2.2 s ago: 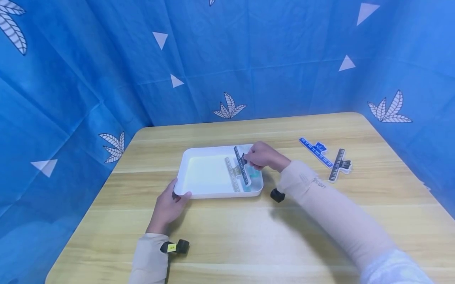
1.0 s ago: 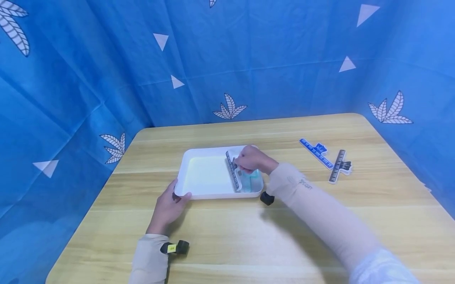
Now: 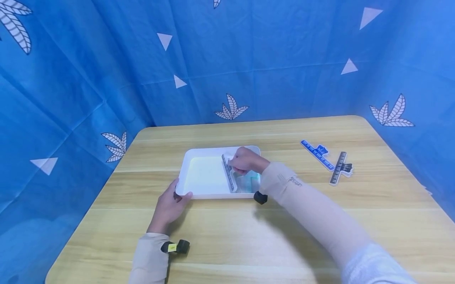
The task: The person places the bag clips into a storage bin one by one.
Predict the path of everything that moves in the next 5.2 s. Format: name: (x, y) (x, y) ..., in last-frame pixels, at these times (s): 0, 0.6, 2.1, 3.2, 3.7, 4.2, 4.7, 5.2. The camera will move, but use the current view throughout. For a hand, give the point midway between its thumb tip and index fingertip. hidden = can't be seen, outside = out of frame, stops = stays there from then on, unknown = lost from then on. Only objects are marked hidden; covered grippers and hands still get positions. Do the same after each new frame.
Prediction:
black bag clip: (228, 172) (224, 173) (222, 176) stops
right hand: (232, 167) (226, 168) (229, 173) (229, 174) (228, 173) (228, 174) (238, 170) (256, 159)

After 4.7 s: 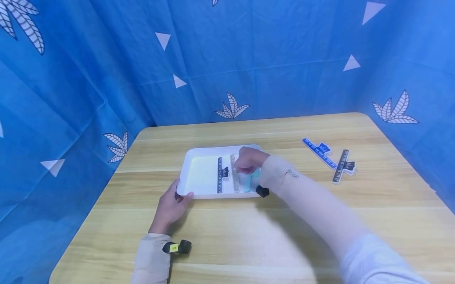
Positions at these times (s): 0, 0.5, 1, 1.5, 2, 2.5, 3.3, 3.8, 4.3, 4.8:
right hand: (239, 169) (257, 158) (281, 153) (302, 157) (320, 159) (337, 160) (351, 166) (350, 170) (348, 170) (344, 167)

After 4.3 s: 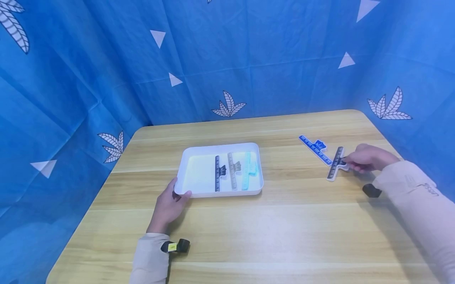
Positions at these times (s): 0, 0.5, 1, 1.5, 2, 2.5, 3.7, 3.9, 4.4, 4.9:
black bag clip: (336, 163) (335, 163) (336, 162) (334, 159) (332, 157) (329, 156) (320, 153) (319, 151) (316, 151) (311, 150)
right hand: (344, 166) (340, 163) (340, 162) (336, 158) (334, 156) (332, 156) (323, 152) (321, 152) (318, 152) (314, 151)

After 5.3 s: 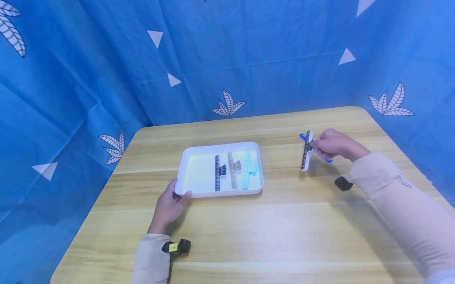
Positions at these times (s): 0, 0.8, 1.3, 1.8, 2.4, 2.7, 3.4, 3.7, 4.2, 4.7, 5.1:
black bag clip: (306, 150) (297, 151) (293, 149) (289, 148) (286, 148) (284, 148) (276, 148) (274, 149) (270, 149) (267, 150) (263, 151)
right hand: (311, 150) (300, 150) (297, 148) (293, 146) (289, 146) (287, 146) (280, 146) (278, 147) (274, 147) (271, 147) (267, 148)

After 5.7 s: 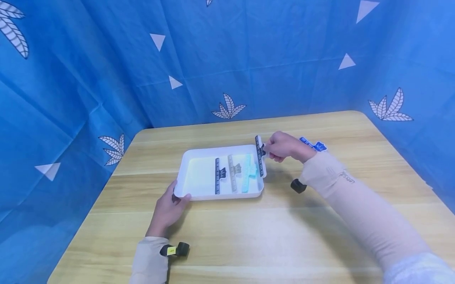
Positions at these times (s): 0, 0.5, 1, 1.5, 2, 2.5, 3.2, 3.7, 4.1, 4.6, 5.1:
black bag clip: (260, 155) (256, 156) (252, 158) (248, 157) (243, 158) (238, 160) (231, 162) (226, 164) (224, 166) (221, 166) (218, 168)
right hand: (263, 153) (259, 153) (255, 155) (250, 155) (246, 156) (241, 157) (233, 159) (229, 162) (227, 163) (225, 164) (222, 166)

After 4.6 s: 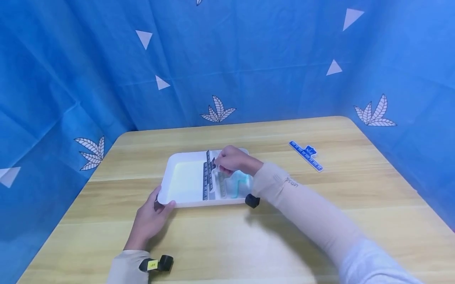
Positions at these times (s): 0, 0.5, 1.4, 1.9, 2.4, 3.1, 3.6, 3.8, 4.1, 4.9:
black bag clip: (210, 170) (206, 172) (203, 170) (200, 172) (196, 175) (196, 179) stops
right hand: (214, 167) (211, 170) (207, 166) (203, 167) (198, 169) (199, 174) (205, 172) (207, 167) (227, 158) (310, 156)

